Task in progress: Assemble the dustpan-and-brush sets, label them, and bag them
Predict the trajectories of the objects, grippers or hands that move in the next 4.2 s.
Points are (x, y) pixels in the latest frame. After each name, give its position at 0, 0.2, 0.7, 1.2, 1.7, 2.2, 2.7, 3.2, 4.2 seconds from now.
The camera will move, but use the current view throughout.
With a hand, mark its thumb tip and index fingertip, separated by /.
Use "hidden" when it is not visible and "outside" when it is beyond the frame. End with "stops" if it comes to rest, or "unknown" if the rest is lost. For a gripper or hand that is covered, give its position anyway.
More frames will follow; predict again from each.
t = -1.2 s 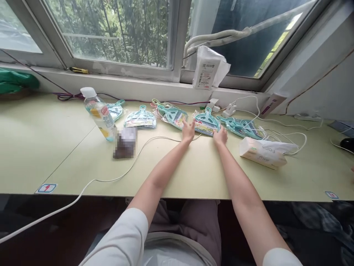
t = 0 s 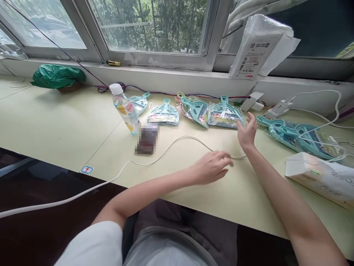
black smartphone: (147, 139) (147, 139) (147, 139) (147, 139) (147, 139) (148, 141) (141, 176) stops
left hand: (227, 171)/(232, 171) (171, 199)/(175, 203) (134, 164)/(137, 153) (140, 159)/(145, 150) (148, 156)/(125, 139) (151, 153)/(134, 135) (137, 198)/(128, 173) (125, 183)/(137, 171) (129, 175)/(130, 159)

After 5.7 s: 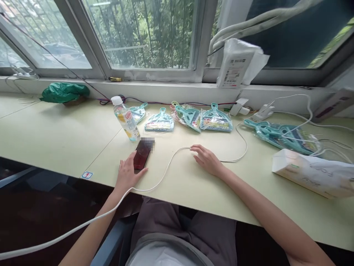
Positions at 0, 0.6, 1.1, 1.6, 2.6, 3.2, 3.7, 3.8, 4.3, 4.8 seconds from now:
black smartphone: (143, 154) (144, 144) stops
teal dustpan: (160, 121) (160, 121) (163, 118) (198, 142) (199, 128) (213, 133) (217, 137) (221, 137) (218, 137) (213, 142)
teal hand brush: (160, 120) (160, 120) (163, 116) (199, 140) (199, 126) (213, 131) (217, 134) (221, 135) (218, 134) (213, 141)
colorful paper label: (159, 126) (159, 126) (159, 122) (193, 151) (206, 136) (222, 142) (230, 144) (236, 144) (233, 144) (258, 145)
clear plastic bag: (160, 123) (160, 123) (163, 120) (197, 145) (199, 130) (200, 126) (196, 115) (188, 109) (162, 117) (162, 117)
left hand: (147, 166)/(136, 151) (169, 137)/(170, 129) (172, 120)/(172, 122) (218, 158)/(223, 161) (194, 132)/(195, 128) (199, 134)/(205, 133) (183, 122)/(190, 122) (174, 120)/(181, 119) (196, 130)/(204, 135) (202, 140)/(204, 137)
right hand: (196, 156)/(190, 152) (199, 151)/(193, 149) (203, 148)/(199, 150) unknown

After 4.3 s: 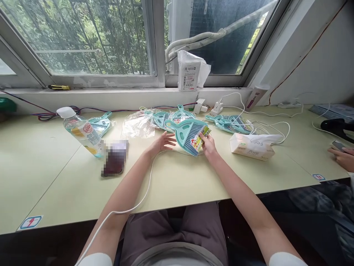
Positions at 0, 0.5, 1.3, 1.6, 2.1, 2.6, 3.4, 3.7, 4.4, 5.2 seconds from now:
teal dustpan: (188, 134) (185, 141) (174, 131) (174, 138) (166, 133) (171, 141) (175, 142) (186, 152) (189, 147) (190, 146)
teal hand brush: (187, 132) (185, 139) (174, 130) (175, 136) (184, 123) (197, 142) (198, 139) (193, 146) (189, 145) (190, 145)
colorful paper label: (200, 138) (218, 135) (212, 133) stops
left hand: (168, 132)/(176, 136) (175, 140)/(177, 137) (168, 134)/(167, 130) (169, 136)/(171, 134) (158, 131)/(159, 138) (158, 131)/(160, 138) (162, 135)/(164, 139) (173, 141)/(173, 146) (174, 144)/(177, 145) (170, 144)/(175, 143)
right hand: (200, 132)/(201, 132) (233, 129)/(219, 127) (177, 136)/(175, 130) (170, 132)/(171, 132) (180, 118)/(179, 119) (193, 133)/(194, 134) (196, 130)/(197, 130) (186, 136)/(188, 137) (182, 141)/(184, 141) (182, 142)/(183, 142)

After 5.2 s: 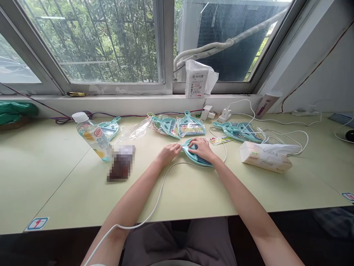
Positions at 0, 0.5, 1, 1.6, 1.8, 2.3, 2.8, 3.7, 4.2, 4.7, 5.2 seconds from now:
teal dustpan: (197, 154) (197, 153) (198, 154) (194, 149) (192, 150) (182, 139) (183, 143) (180, 138) stops
teal hand brush: (197, 152) (197, 152) (198, 152) (194, 148) (192, 149) (182, 138) (183, 141) (179, 136) stops
colorful paper label: (221, 140) (221, 140) (221, 140) (221, 140) (221, 140) (219, 140) (210, 129) (186, 140) (186, 143) stops
left hand: (177, 150)/(181, 149) (176, 151)/(181, 150) (176, 151)/(179, 152) (181, 142)/(177, 131) (190, 148)/(189, 141) (174, 141)/(176, 139) (178, 143)/(178, 139) (178, 144)/(176, 137) (179, 146)/(177, 138) stops
right hand: (189, 149)/(189, 149) (189, 149)/(189, 149) (189, 149)/(190, 150) (189, 141)/(191, 142) (188, 141)/(190, 141) (212, 141)/(216, 138) (212, 131)/(209, 130) (183, 226)/(152, 211) unknown

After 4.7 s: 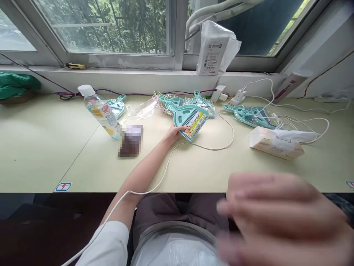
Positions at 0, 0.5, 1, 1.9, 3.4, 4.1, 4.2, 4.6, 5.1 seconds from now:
teal dustpan: (189, 120) (189, 121) (193, 121) (196, 123) (193, 124) (188, 129) (191, 126) (192, 126) (196, 120)
teal hand brush: (189, 118) (189, 119) (193, 119) (196, 120) (193, 122) (187, 127) (190, 124) (192, 123) (195, 118)
colorful paper label: (195, 124) (196, 125) (200, 126) (203, 126) (201, 126) (195, 128) (198, 126) (197, 127) (203, 124)
clear plastic bag: (142, 110) (142, 110) (142, 110) (141, 114) (159, 112) (165, 112) (169, 109) (176, 107) (187, 106)
left hand: (188, 129)/(185, 118) (189, 128)/(186, 118) (184, 119)/(185, 118) (148, 118)/(150, 115) (161, 119)/(164, 119) (170, 118)/(170, 118) (172, 119)/(172, 118) (181, 121)/(181, 122) (177, 113)/(169, 109)

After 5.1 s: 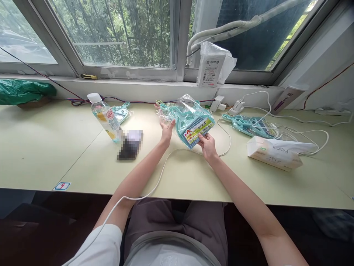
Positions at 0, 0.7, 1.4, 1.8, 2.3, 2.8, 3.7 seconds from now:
teal dustpan: (193, 127) (199, 122) (200, 119) (201, 118) stops
teal hand brush: (192, 125) (198, 120) (199, 116) (200, 116) stops
colorful paper label: (199, 131) (205, 130) (206, 124) (206, 126) stops
clear plastic bag: (185, 114) (197, 119) (203, 114) (202, 115) (200, 118) (201, 119) (203, 121)
left hand: (175, 120)/(169, 116) (193, 132)/(198, 129) (200, 140)/(199, 130) (198, 139)/(197, 131) (195, 133)/(196, 130) (197, 136)/(197, 132) (200, 138)/(203, 136)
right hand: (198, 133)/(199, 132) (203, 132)/(204, 130) (202, 131)/(207, 126) (204, 130)/(205, 124) (204, 130)/(206, 126) (203, 130)/(206, 128) (205, 130)/(208, 128)

